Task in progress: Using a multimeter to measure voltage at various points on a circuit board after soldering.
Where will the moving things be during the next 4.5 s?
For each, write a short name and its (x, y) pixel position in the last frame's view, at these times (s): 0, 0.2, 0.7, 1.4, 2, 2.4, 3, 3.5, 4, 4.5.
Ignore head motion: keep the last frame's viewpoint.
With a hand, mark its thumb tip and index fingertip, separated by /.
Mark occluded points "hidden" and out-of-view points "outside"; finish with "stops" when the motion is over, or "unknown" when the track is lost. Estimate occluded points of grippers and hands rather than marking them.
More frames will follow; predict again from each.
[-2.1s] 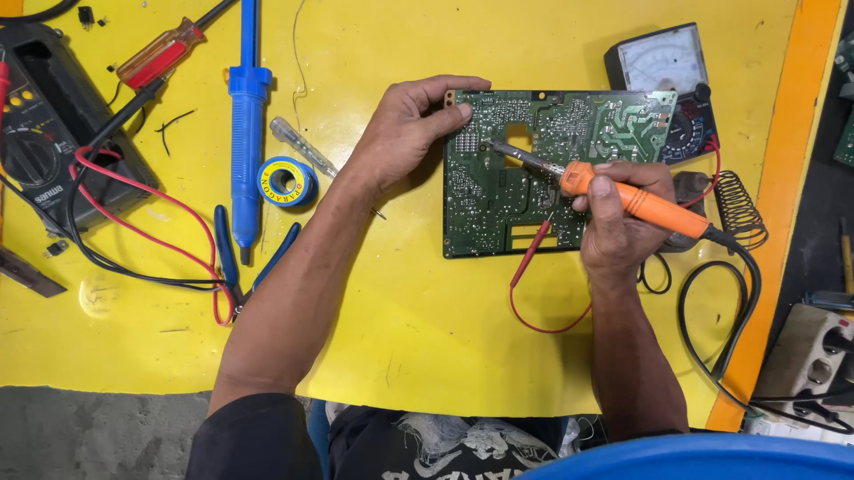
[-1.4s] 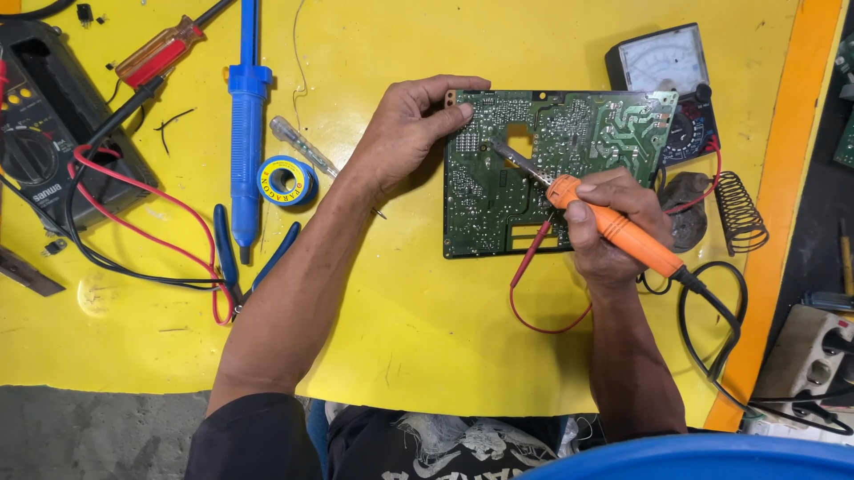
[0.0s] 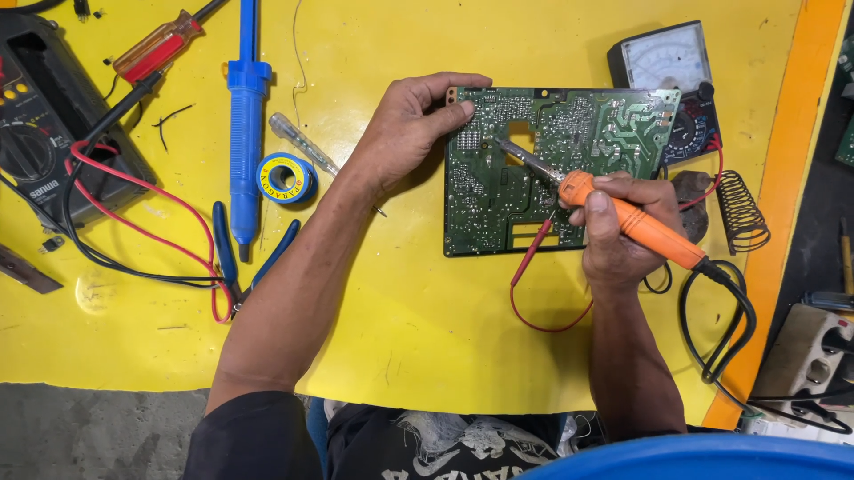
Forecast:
orange soldering iron: (617, 212) (608, 211) (603, 210) (613, 215) (609, 213) (587, 234) (630, 212) (615, 228) (613, 231) outside
left hand: (473, 110)/(490, 86) (474, 112)/(492, 87) (474, 110)/(490, 86) (474, 112)/(490, 87) (474, 112)/(491, 89) (473, 112)/(488, 91) (470, 110)/(486, 89) (470, 111)/(483, 89) (464, 91)/(481, 89) (473, 114)/(486, 101)
right hand: (600, 194)/(610, 189) (588, 193)/(601, 190) (581, 192)/(595, 187) (596, 195)/(606, 195) (589, 194)/(599, 194) (561, 214)/(576, 208) (618, 195)/(623, 186) (597, 201)/(605, 209) (599, 205)/(602, 212) outside/(846, 330)

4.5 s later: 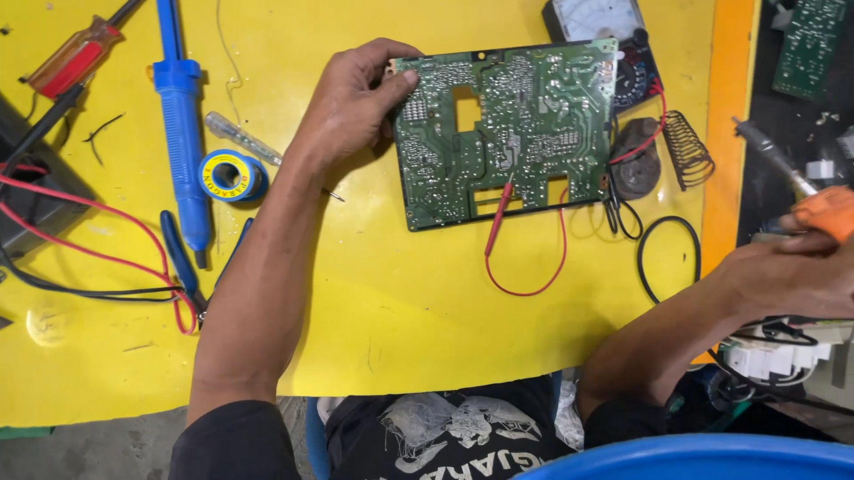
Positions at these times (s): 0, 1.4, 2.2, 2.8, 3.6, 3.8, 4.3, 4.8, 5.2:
orange soldering iron: (838, 216) (693, 215) stops
red multimeter probe: (499, 216) (506, 211) (479, 126) (482, 126) (481, 135) (480, 136) (480, 143) stops
right hand: (842, 223)/(801, 236) (503, 228)/(498, 213) (457, 110)/(463, 103) (457, 105)/(459, 95) (455, 114)/(459, 112) (449, 117)/(454, 111) (451, 123)/(455, 123) (453, 119)/(458, 116) (452, 124)/(456, 125)

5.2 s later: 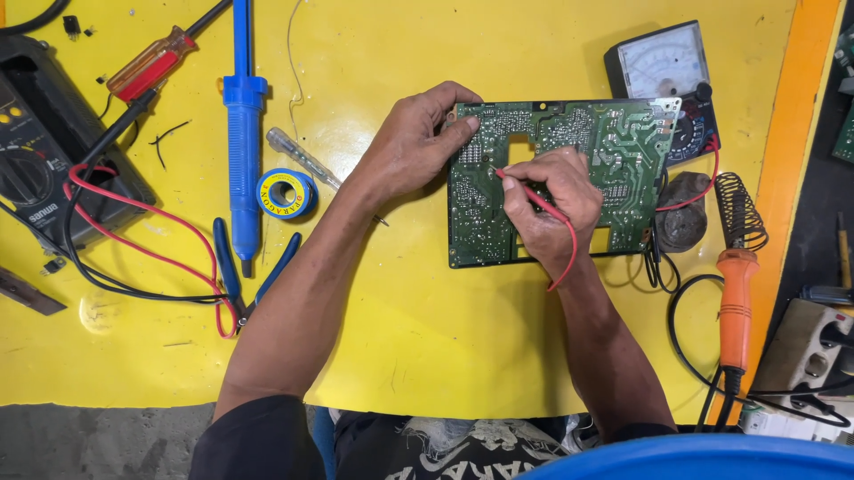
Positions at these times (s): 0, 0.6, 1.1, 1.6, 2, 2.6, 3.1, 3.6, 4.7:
red multimeter probe: (530, 193) (529, 197) (531, 199) (535, 197) (536, 195) (537, 199) (539, 198) (536, 195) (553, 200)
left hand: (473, 122)/(481, 116) (472, 123)/(481, 116) (474, 124)/(483, 115) (474, 124)/(483, 115) (476, 123)/(484, 115) (477, 124)/(485, 115) (476, 122)/(484, 114) (476, 124)/(484, 115) (480, 168)/(497, 132)
right hand: (507, 174)/(510, 174) (507, 179)/(508, 179) (508, 181)/(509, 183) (514, 179)/(517, 180) (514, 178)/(517, 176) (514, 181)/(515, 181) (517, 181)/(519, 184) (513, 178)/(515, 176) (532, 178)/(529, 175)

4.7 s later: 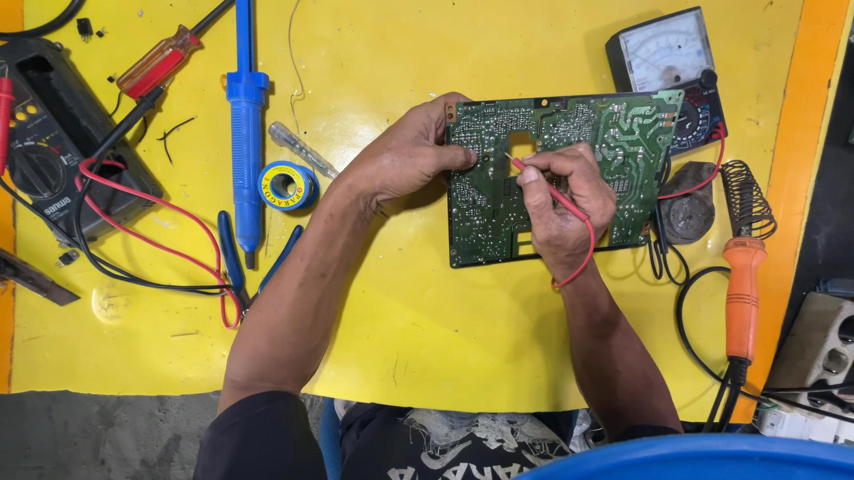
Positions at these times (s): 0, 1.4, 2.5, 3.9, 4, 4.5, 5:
red multimeter probe: (550, 188) (550, 173) (525, 196) (521, 205) (519, 202) (512, 204) (521, 192)
left hand: (479, 159)/(495, 123) (478, 142)/(476, 123) (477, 142)/(477, 128) (476, 139)/(473, 120) (476, 138)/(470, 122) (475, 138)/(471, 121) (458, 73)/(489, 118)
right hand: (528, 166)/(526, 163) (536, 167)/(546, 145) (498, 185)/(502, 182) (493, 194)/(493, 196) (492, 191)/(492, 191) (481, 192)/(482, 192) (494, 180)/(501, 172)

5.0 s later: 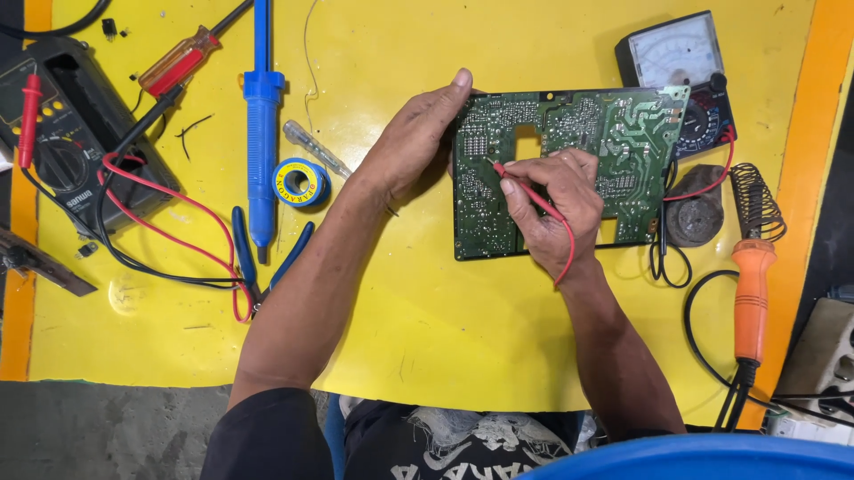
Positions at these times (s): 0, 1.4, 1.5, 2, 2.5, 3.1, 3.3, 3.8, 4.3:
green circuit board: (564, 171) (569, 175) (570, 175) (567, 180) (550, 192) (546, 198) stops
red multimeter probe: (530, 192) (520, 187) (522, 187) (523, 198) (590, 174) (570, 191) (567, 190) (562, 189) (563, 182)
left hand: (470, 75)/(499, 119) (469, 65)/(506, 115) (469, 64)/(505, 114) (485, 150)/(492, 124) (461, 141)/(469, 128) (470, 118)/(468, 144) (477, 117)/(475, 148) (468, 113)/(467, 145) (471, 116)/(462, 142)
right hand: (503, 180)/(510, 172) (498, 181)/(498, 167) (499, 183)/(501, 167) (502, 191)/(504, 175) (573, 163)/(578, 148) (546, 174)/(554, 168) (544, 175)/(548, 166) (536, 174)/(540, 166) (536, 169)/(544, 163)

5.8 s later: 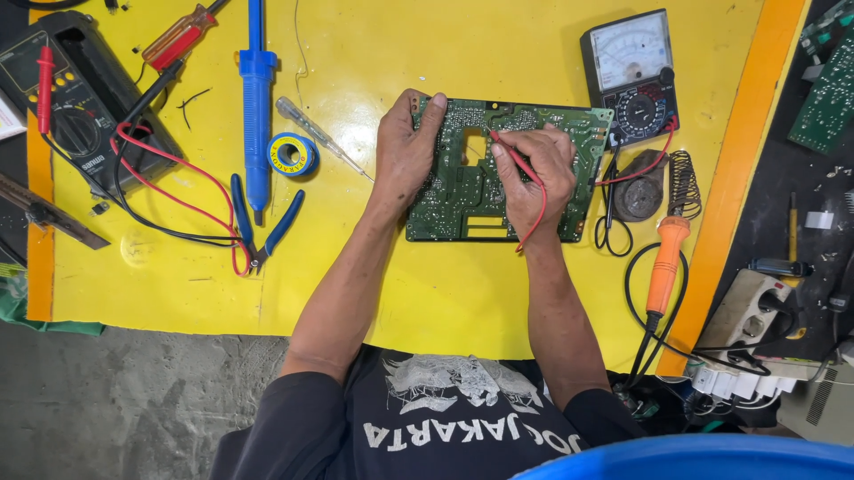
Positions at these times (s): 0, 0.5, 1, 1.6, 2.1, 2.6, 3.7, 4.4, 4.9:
red multimeter probe: (515, 156) (518, 155) (517, 153) (519, 156) (527, 164) (524, 162) (527, 163) (535, 158) (543, 156)
left hand: (440, 95)/(435, 118) (455, 104)/(445, 114) (466, 108)/(454, 118) (464, 109)/(455, 118) (466, 111)/(458, 120) stops
right hand: (493, 147)/(501, 138) (498, 142)/(501, 133) (500, 143)/(500, 134) (499, 145)/(499, 137) (509, 150)/(511, 145) (505, 147)/(509, 141) (508, 147)/(512, 143) (521, 143)/(524, 138) (531, 138)/(533, 130)

